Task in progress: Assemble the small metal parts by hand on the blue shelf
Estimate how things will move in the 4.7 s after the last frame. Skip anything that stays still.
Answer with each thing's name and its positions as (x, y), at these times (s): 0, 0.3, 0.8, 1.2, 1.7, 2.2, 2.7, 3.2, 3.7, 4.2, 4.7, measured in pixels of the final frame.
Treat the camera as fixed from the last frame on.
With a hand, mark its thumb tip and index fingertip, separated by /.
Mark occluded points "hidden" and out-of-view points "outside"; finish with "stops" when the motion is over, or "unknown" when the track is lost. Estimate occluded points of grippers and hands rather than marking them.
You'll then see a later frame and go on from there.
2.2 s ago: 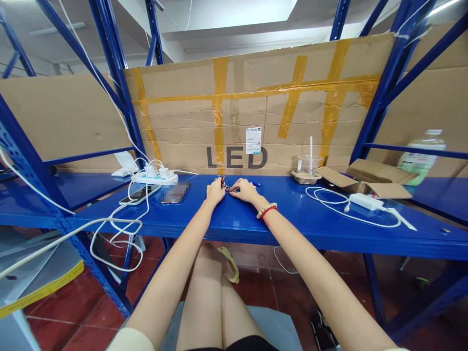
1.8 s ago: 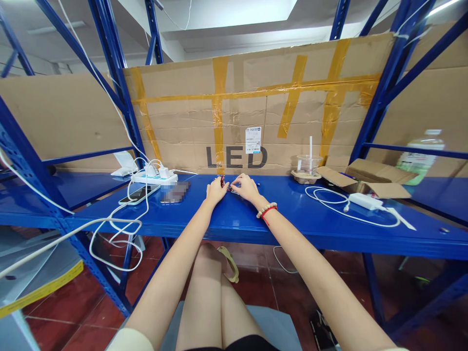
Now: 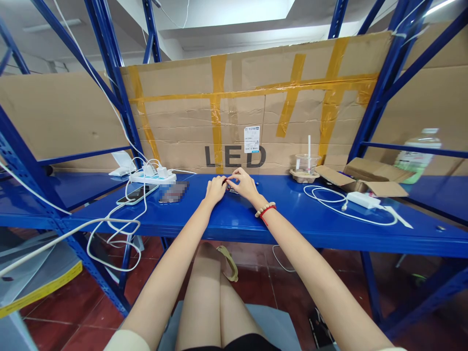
bunch of small red and metal parts: (224, 180) (224, 180) (215, 177) (215, 177) (213, 178) (213, 178) (214, 179) (214, 178) (212, 178) (221, 183) (219, 184)
left hand: (226, 182)/(228, 181) (226, 181)/(227, 181) (217, 176)/(216, 179) (218, 177)/(217, 179) (214, 177)/(214, 179) (215, 177)/(215, 180) (216, 177)/(216, 180) (216, 177)/(216, 179) (211, 177)/(213, 180) (221, 188)/(223, 187) (217, 188)/(221, 186)
right hand: (229, 180)/(227, 180) (228, 179)/(228, 178) (239, 181)/(234, 181) (229, 189)/(229, 187) (228, 192)/(227, 191) (231, 190)/(230, 191) (232, 190)/(233, 191) (233, 189)/(232, 190) (223, 194)/(219, 190) (229, 191)/(226, 192) (229, 191)/(226, 191)

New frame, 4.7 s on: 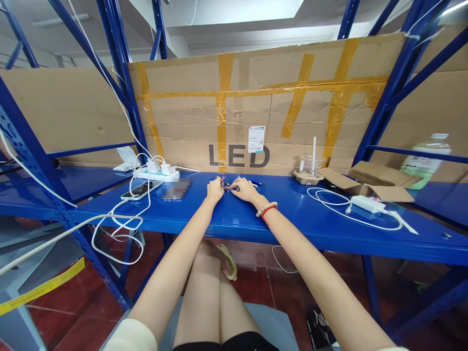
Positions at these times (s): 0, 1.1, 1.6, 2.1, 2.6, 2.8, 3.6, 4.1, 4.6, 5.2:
left hand: (221, 187)/(224, 184) (231, 176)/(224, 179) (232, 178)/(224, 178) (233, 175)/(224, 178) (225, 169)/(227, 180) (230, 172)/(230, 181) (231, 172)/(230, 181) (219, 171)/(222, 179) (222, 189)/(220, 184) (220, 188)/(223, 185)
right hand: (232, 190)/(229, 190) (231, 181)/(231, 180) (232, 181)/(232, 181) (232, 180)/(230, 179) (234, 174)/(233, 175) (234, 175)/(232, 176) (231, 178)/(230, 178) stops

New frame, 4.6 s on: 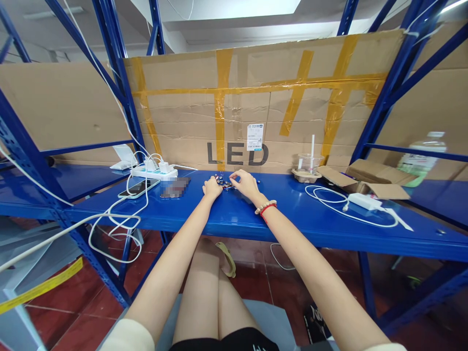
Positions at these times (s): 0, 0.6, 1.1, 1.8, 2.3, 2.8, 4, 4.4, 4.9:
left hand: (220, 187)/(218, 183) (219, 186)/(221, 183) (231, 177)/(222, 177) (231, 171)/(222, 176) (229, 180)/(223, 183) (229, 184)/(228, 186) (222, 181)/(222, 181) stops
right hand: (232, 179)/(230, 178) (232, 179)/(230, 179) (230, 180)/(228, 176) (232, 178)/(232, 177) (233, 174)/(231, 175) (230, 181)/(228, 182) (228, 190)/(228, 187) (231, 188)/(229, 186) (232, 188)/(229, 186)

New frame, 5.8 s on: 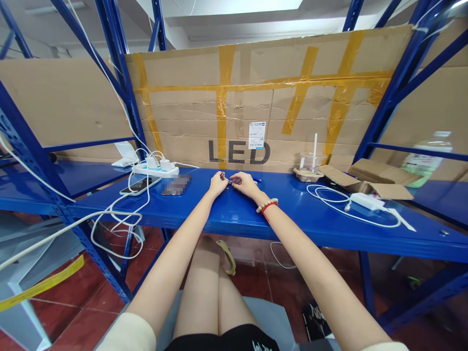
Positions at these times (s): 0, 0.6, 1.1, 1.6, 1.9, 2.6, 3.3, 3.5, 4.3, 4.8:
left hand: (224, 180)/(226, 179) (224, 180)/(224, 179) (224, 180)/(224, 179) (224, 180)/(225, 179) (224, 180)/(225, 179) (225, 180)/(226, 180) (229, 178)/(228, 182) (229, 178)/(228, 181) (230, 170)/(227, 177) (230, 172)/(224, 175)

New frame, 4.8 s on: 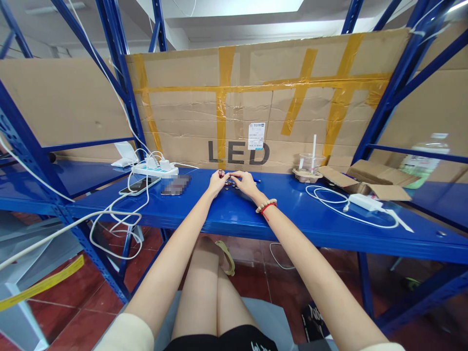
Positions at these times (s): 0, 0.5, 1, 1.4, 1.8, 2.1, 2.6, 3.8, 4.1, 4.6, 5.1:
left hand: (230, 173)/(224, 176) (224, 174)/(223, 174) (227, 176)/(224, 177) (227, 175)/(224, 177) (231, 174)/(225, 175) (234, 176)/(224, 174) (229, 173)/(223, 174) (224, 168)/(226, 178) (226, 171)/(228, 178) (233, 171)/(233, 174) (234, 175)/(235, 174)
right hand: (230, 176)/(226, 175) (232, 177)/(229, 175) (228, 182)/(229, 187) (230, 181)/(231, 186) (232, 176)/(231, 180) (234, 173)/(231, 175) stops

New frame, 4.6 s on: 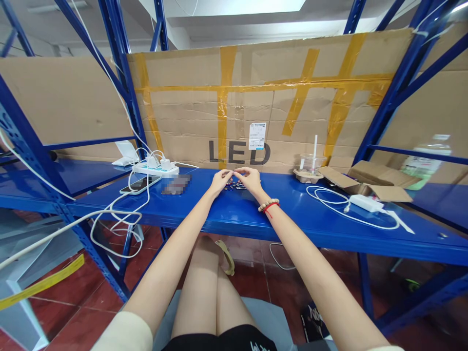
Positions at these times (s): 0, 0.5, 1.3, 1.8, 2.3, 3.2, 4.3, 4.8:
bunch of small red and metal parts: (229, 176) (229, 177) (230, 179) (230, 180) (231, 181) (233, 180) (233, 183) (234, 185)
left hand: (234, 171)/(234, 173) (234, 175)/(235, 174) (240, 182)/(239, 177) (237, 184)/(239, 180) (236, 182)/(238, 180) (238, 181)/(241, 177) (234, 180)/(235, 186) (237, 183)/(232, 189)
right hand: (233, 172)/(234, 171) (233, 173)/(232, 173) (237, 179)/(239, 180) (235, 182)/(239, 184) (236, 180)/(237, 183) (238, 179)/(239, 181) (233, 180)/(233, 177) (235, 184)/(235, 181)

